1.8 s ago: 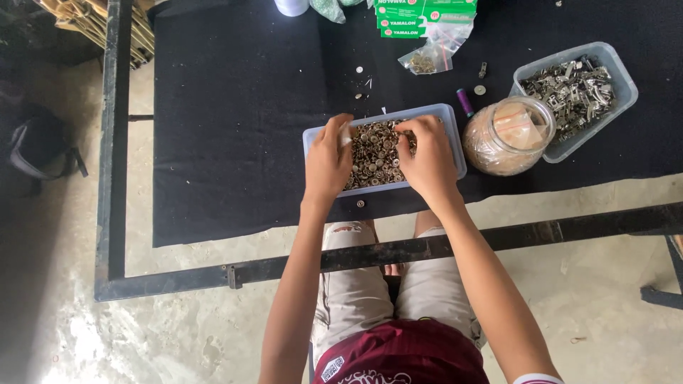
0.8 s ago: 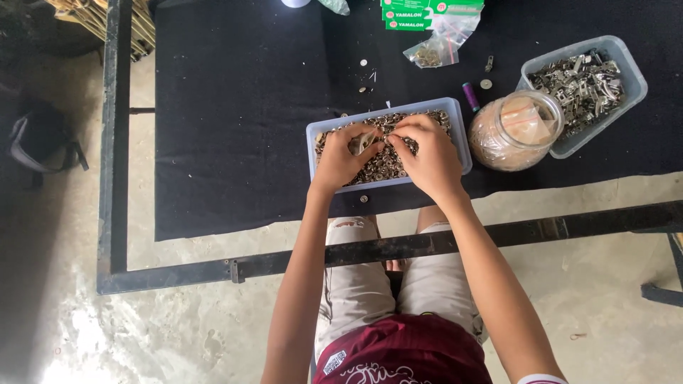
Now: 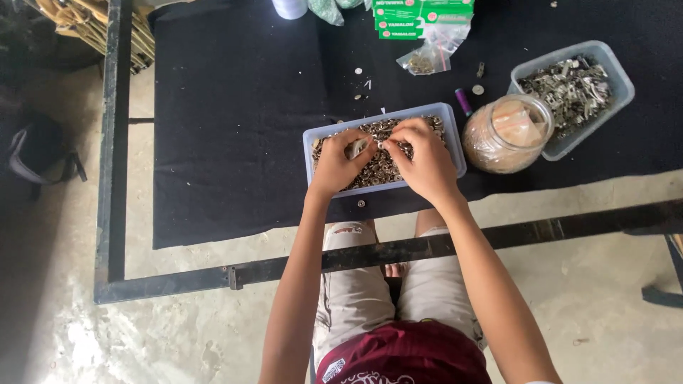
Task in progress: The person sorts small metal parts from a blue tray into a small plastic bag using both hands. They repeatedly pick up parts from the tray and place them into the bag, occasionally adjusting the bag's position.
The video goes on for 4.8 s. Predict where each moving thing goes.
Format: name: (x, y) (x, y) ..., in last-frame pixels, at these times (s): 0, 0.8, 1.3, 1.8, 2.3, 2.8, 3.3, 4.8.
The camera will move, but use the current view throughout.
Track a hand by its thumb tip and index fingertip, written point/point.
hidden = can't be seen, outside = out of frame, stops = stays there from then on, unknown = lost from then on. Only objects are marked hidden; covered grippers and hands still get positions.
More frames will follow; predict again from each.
left hand: (376, 146)/(376, 140) (376, 143)/(374, 142) (373, 143)/(366, 132) (370, 146)/(372, 140) (378, 146)/(378, 133) (379, 147)/(377, 136) (373, 143)/(359, 114) (364, 136)/(369, 135)
right hand: (388, 142)/(390, 143) (379, 154)/(384, 148) (382, 150)/(382, 146) (389, 140)/(388, 137) (386, 148)/(382, 143) (386, 148)/(384, 144) (376, 154)/(379, 142) (405, 135)/(398, 125)

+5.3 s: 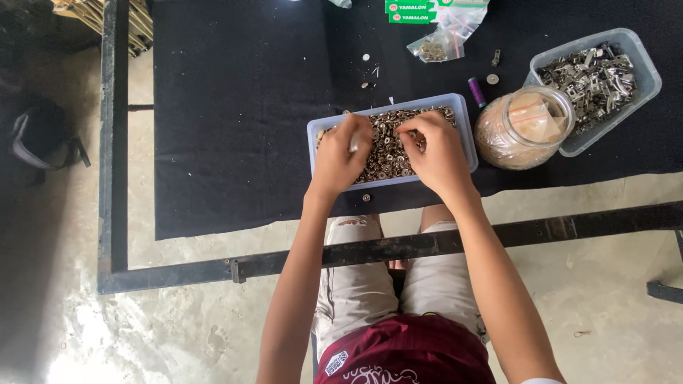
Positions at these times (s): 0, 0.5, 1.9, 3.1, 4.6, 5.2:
small silver snap fastener: hidden (408, 135) hidden (412, 136) (398, 135) (385, 141)
left hand: (371, 136)/(373, 127) (384, 146)/(385, 138) (381, 139)/(383, 132) (387, 154)/(388, 134) (388, 141)/(392, 128) (387, 149)/(391, 134)
right hand: (404, 135)/(399, 130) (399, 143)/(399, 130) (397, 147)/(398, 126) (408, 142)/(400, 123) (401, 136)/(391, 123) (388, 148)/(387, 136)

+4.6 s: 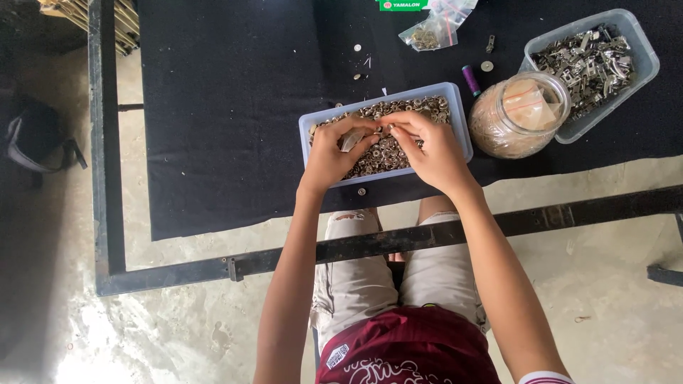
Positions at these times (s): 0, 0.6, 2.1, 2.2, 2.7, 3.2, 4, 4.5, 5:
small silver snap fastener: (390, 127) (376, 134) (381, 132) (381, 132) (381, 136) (381, 139) (383, 129) (377, 130) (376, 135)
left hand: (380, 134)/(384, 120) (379, 141)/(383, 126) (377, 136)/(381, 127) (377, 136)/(380, 127) (382, 139)/(384, 133) (383, 141)/(384, 135) (367, 139)/(372, 131) (375, 133)/(374, 121) (384, 154)/(373, 140)
right hand: (393, 128)/(382, 115) (380, 140)/(379, 128) (384, 137)/(387, 128) (385, 137)/(388, 128) (379, 142)/(390, 132) (381, 145)/(389, 138) (390, 129)/(380, 123) (383, 137)/(376, 123) (384, 135)/(379, 131)

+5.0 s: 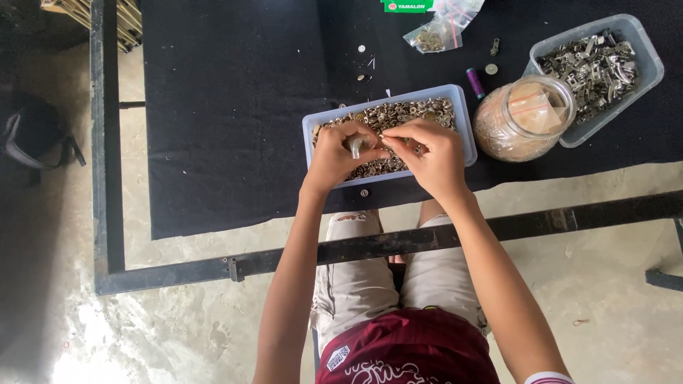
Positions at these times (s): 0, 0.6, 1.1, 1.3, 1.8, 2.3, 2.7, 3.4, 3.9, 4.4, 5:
small clear zip bag: (357, 144) (358, 139) (367, 123) (349, 118) (367, 131) (367, 130) (368, 133) (347, 119) (363, 128) (372, 141) (359, 130)
left hand: (388, 155)/(377, 141) (382, 152)/(380, 123) (381, 140)/(371, 126) (360, 127)/(349, 130) (377, 145)/(375, 133) (375, 143)/(374, 132) (390, 151)/(382, 127) (362, 117)/(360, 130) (386, 146)/(371, 123) (389, 160)/(386, 125) (386, 153)/(362, 123)
right hand: (389, 137)/(384, 132) (363, 145)/(361, 142) (391, 120)/(390, 112) (399, 132)/(419, 124) (393, 142)/(392, 120) (384, 145)/(390, 134) (395, 134)/(397, 132) (394, 148)/(395, 150) (398, 143)/(398, 132) (394, 141)/(396, 134) (396, 158)/(395, 150)

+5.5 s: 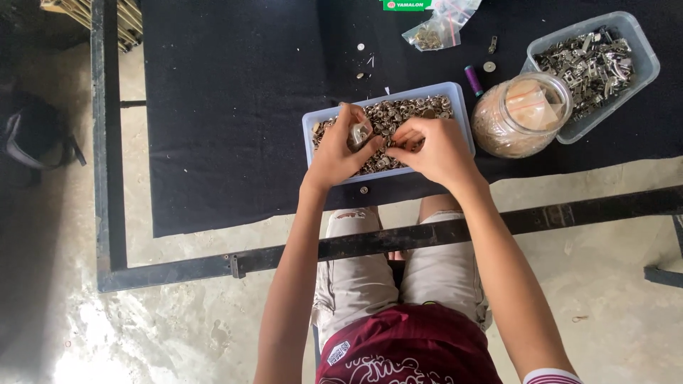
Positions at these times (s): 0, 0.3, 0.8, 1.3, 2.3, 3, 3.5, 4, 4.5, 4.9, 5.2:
small clear zip bag: (359, 130) (362, 124) (375, 135) (360, 112) (354, 123) (352, 121) (357, 126) (366, 135) (372, 140) (369, 137) (351, 121)
left hand: (383, 142)/(367, 121) (372, 135)/(369, 110) (390, 151)/(388, 117) (355, 110)/(366, 103) (381, 141)/(363, 111) (371, 132)/(356, 111) (386, 134)/(378, 113) (387, 139)/(389, 124) (390, 150)/(390, 133) (385, 145)/(384, 126) (343, 107)/(353, 110)
right hand: (392, 151)/(394, 138) (395, 139)/(392, 130) (402, 132)/(402, 120) (406, 125)/(407, 116) (393, 139)/(390, 133) (397, 131)/(400, 126) (398, 134)/(396, 125) (400, 136)/(403, 126) (399, 140)/(402, 132) (392, 138)/(390, 132) (386, 150)/(380, 144)

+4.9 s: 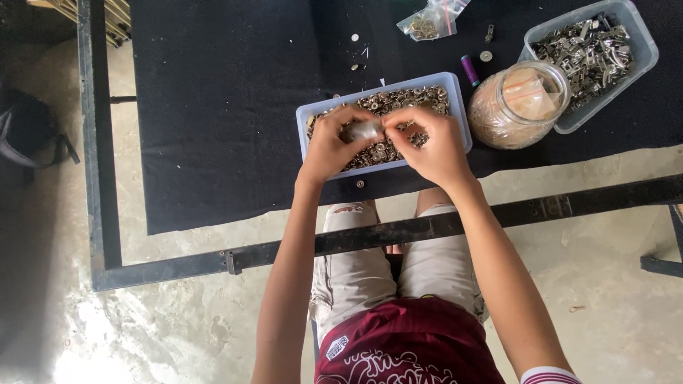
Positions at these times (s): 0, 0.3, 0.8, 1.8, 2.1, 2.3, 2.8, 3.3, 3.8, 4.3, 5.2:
small clear zip bag: (364, 130) (346, 113) (320, 105) stops
left hand: (381, 138)/(379, 118) (337, 99)/(348, 102) (315, 97)/(309, 79) (372, 133)/(379, 111) (387, 126)/(388, 104) (384, 119)/(391, 106) (384, 118)/(388, 110) (388, 121)/(393, 114) (387, 121)/(393, 111) (393, 120)/(396, 117) (384, 122)/(387, 106)
right hand: (387, 131)/(385, 125) (382, 143)/(375, 137) (384, 137)/(379, 130) (397, 124)/(392, 106) (394, 120)/(392, 103) (398, 119)/(393, 108) (388, 123)/(394, 111) (397, 120)/(393, 113) (392, 126)/(393, 110) (391, 122)/(394, 109) (401, 115)/(394, 105)

